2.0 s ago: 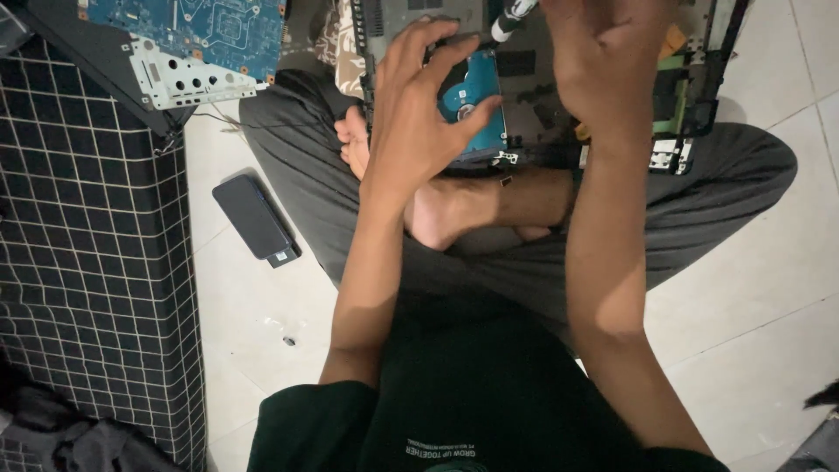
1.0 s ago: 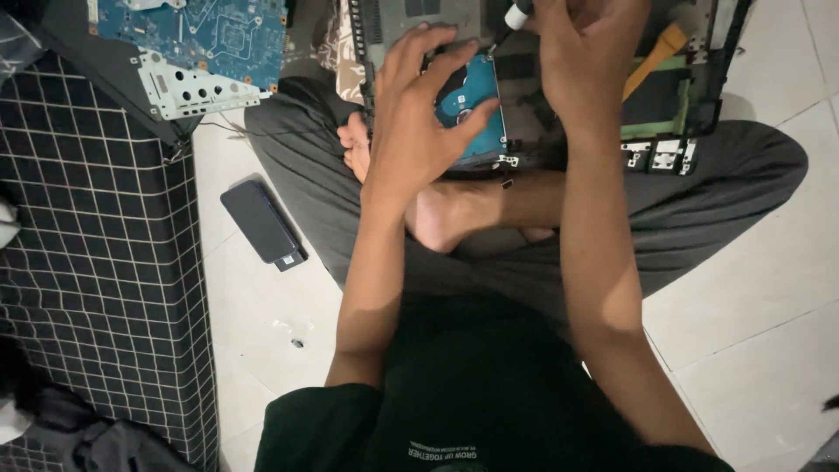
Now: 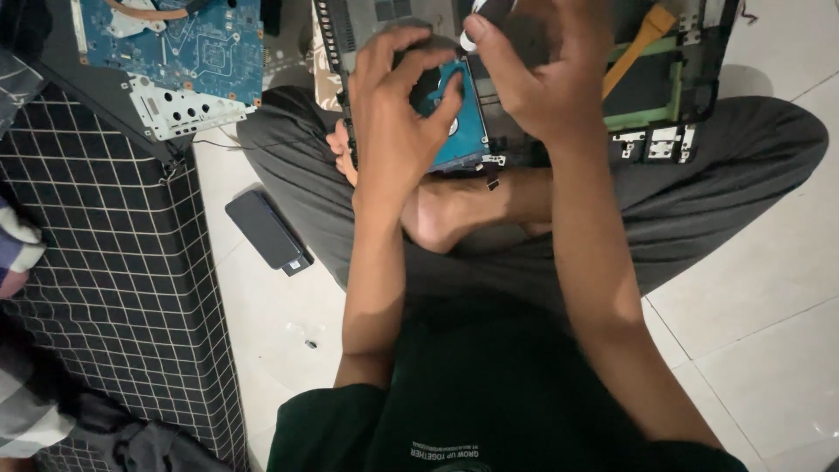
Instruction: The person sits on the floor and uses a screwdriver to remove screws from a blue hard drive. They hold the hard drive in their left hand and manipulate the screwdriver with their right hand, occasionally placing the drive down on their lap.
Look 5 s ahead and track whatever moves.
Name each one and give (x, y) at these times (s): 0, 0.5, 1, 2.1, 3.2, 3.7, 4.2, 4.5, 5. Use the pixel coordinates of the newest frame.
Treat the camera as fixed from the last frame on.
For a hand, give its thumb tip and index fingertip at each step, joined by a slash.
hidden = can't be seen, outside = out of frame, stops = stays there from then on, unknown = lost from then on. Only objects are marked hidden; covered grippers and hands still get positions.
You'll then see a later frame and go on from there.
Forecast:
blue hard drive: (455, 115) (455, 114) (455, 113) (463, 119) (463, 110) (430, 66) (444, 73) stops
black and white screwdriver: (486, 16) (509, 19) (535, 23) (550, 34) (528, 24) (547, 6) outside outside outside
left hand: (455, 74)/(452, 55) (455, 74)/(454, 56) (457, 73)/(456, 56) (429, 50)/(439, 46) (498, 147)/(472, 41) (475, 106)/(422, 5) (485, 119)/outside (485, 118)/outside (480, 116)/outside

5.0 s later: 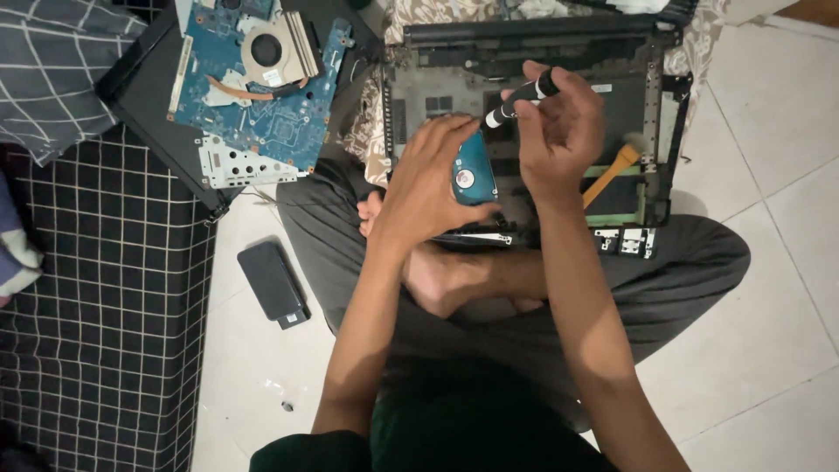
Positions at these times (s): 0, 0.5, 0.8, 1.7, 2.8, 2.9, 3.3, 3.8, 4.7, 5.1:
black and white screwdriver: (519, 101) (515, 106) (513, 105) (493, 117) (525, 105) (524, 106) (525, 106) (524, 107) (488, 104) (478, 114)
left hand: (498, 207)/(477, 121) (491, 198)/(476, 126) (486, 173)/(475, 124) stops
right hand: (526, 102)/(553, 80) (499, 118)/(550, 83) (508, 115)/(543, 82) (503, 118)/(525, 80) (536, 109)/(569, 75) (534, 112)/(568, 77) (536, 111)/(569, 78) (532, 112)/(565, 80) (490, 108)/(494, 87) (473, 110)/(481, 98)

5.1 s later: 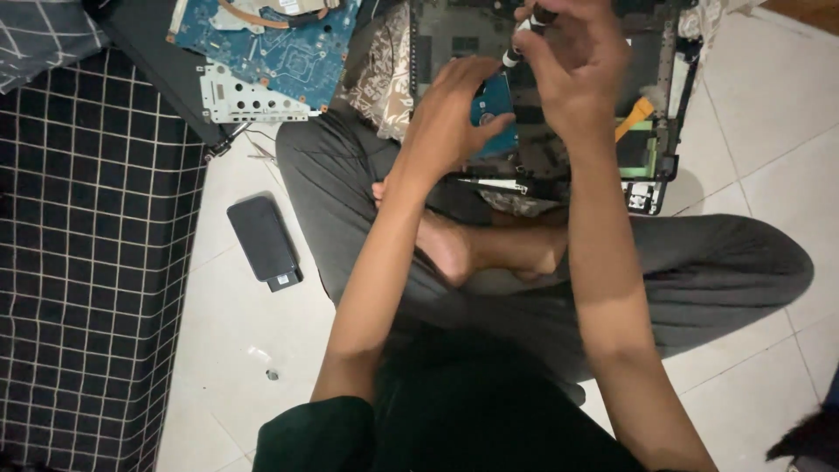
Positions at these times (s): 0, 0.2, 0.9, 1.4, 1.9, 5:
black and white screwdriver: (527, 31) (527, 33) (534, 40) (538, 44) (558, 31) (532, 52)
left hand: (512, 116)/(503, 64) (511, 115)/(502, 65) (525, 32)/outside (510, 37)/(560, 2) (553, 7)/(559, 28) (497, 55)/(495, 39)
right hand: (519, 31)/(537, 9) (538, 28)/outside (509, 54)/(508, 44) (518, 65)/(526, 66) (536, 62)/(532, 60) (529, 72)/(538, 57)

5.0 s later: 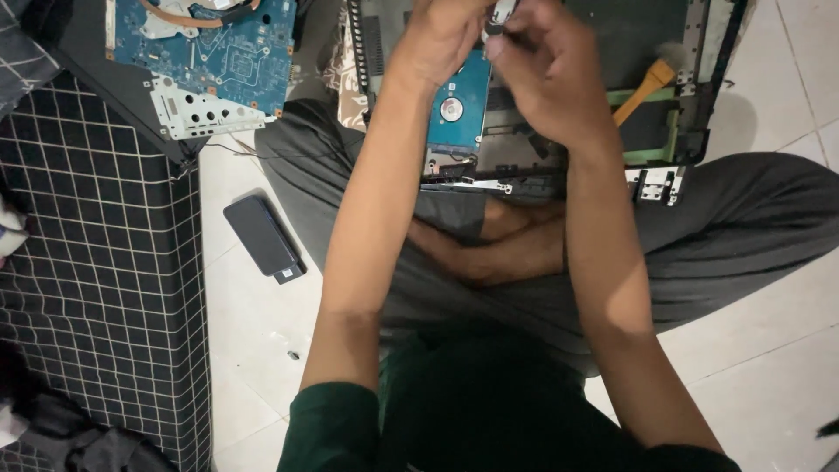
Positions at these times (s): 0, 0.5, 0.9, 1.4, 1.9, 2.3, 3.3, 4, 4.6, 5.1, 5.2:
blue hard drive: (456, 101) (456, 101) (456, 101) (461, 109) (469, 112) (452, 99) (452, 99) (452, 99) (449, 106) (496, 138) (491, 139)
black and white screwdriver: (499, 16) (503, 17) outside (521, 5) (550, 3) (665, 10) outside (677, 6) (585, 49) (611, 97) (605, 101)
right hand: (490, 48)/(499, 27) (481, 41)/(499, 35) (502, 32)/(503, 21) (501, 31)/(506, 15) (531, 30)/(533, 10) (684, 14)/outside outside (688, 3)/outside (553, 85)/(538, 70) (542, 118)/(562, 105) (536, 121)/(556, 116)

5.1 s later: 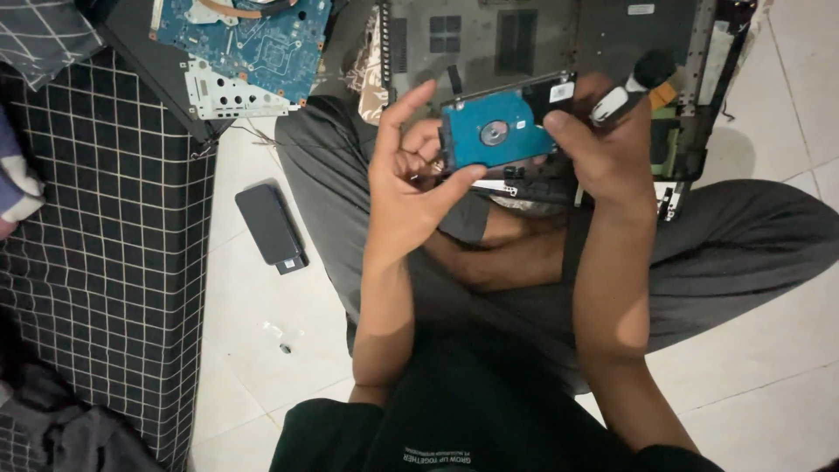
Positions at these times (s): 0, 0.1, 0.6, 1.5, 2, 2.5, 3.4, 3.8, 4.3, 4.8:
blue hard drive: (507, 125) (503, 126) (491, 124) (424, 153) (426, 159) (433, 161) (432, 162) (427, 157) (421, 142) (425, 142)
black and white screwdriver: (619, 100) (613, 103) (569, 103) (635, 139) (562, 113) (505, 180) (506, 179) (507, 179) (508, 181) (500, 179)
left hand: (484, 170)/(433, 89) (475, 167)/(440, 107) (441, 138)/(431, 110) (392, 135)/(409, 66) (424, 159)/(435, 75) (399, 153)/(449, 82) (409, 157)/(449, 87) (409, 157)/(451, 107) (410, 156)/(436, 93) (420, 159)/(447, 95)
right hand: (552, 116)/(572, 105) (546, 117)/(566, 115) (518, 131)/(525, 81) (578, 118)/(575, 120) (558, 145)/(566, 72) (496, 180)/(488, 164) (498, 178)/(491, 163) (499, 177)/(492, 162) (498, 182)/(491, 164) (518, 174)/(495, 164)

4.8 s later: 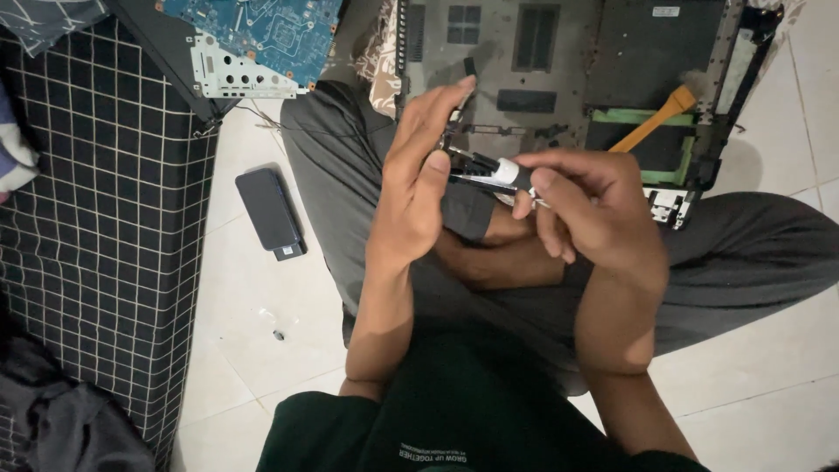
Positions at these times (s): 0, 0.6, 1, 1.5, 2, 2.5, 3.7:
blue hard drive: (447, 136) (459, 125) (453, 118) (462, 119) (459, 122) (452, 121) (444, 133)
black and white screwdriver: (516, 178) (524, 167) (533, 164) (534, 164) (529, 170) (519, 174) (516, 180)
left hand: (441, 154)/(470, 89) (460, 139)/(492, 65) (456, 123)/(486, 52) (460, 134)/(486, 73) (455, 138)/(479, 77) (446, 141)/(465, 85) (435, 156)/(454, 92)
right hand: (536, 174)/(512, 163) (537, 166)/(518, 203) (518, 162)/(517, 141) (516, 169)/(535, 168) (502, 177)/(530, 168) (496, 179)/(520, 164) (486, 189)/(506, 170)

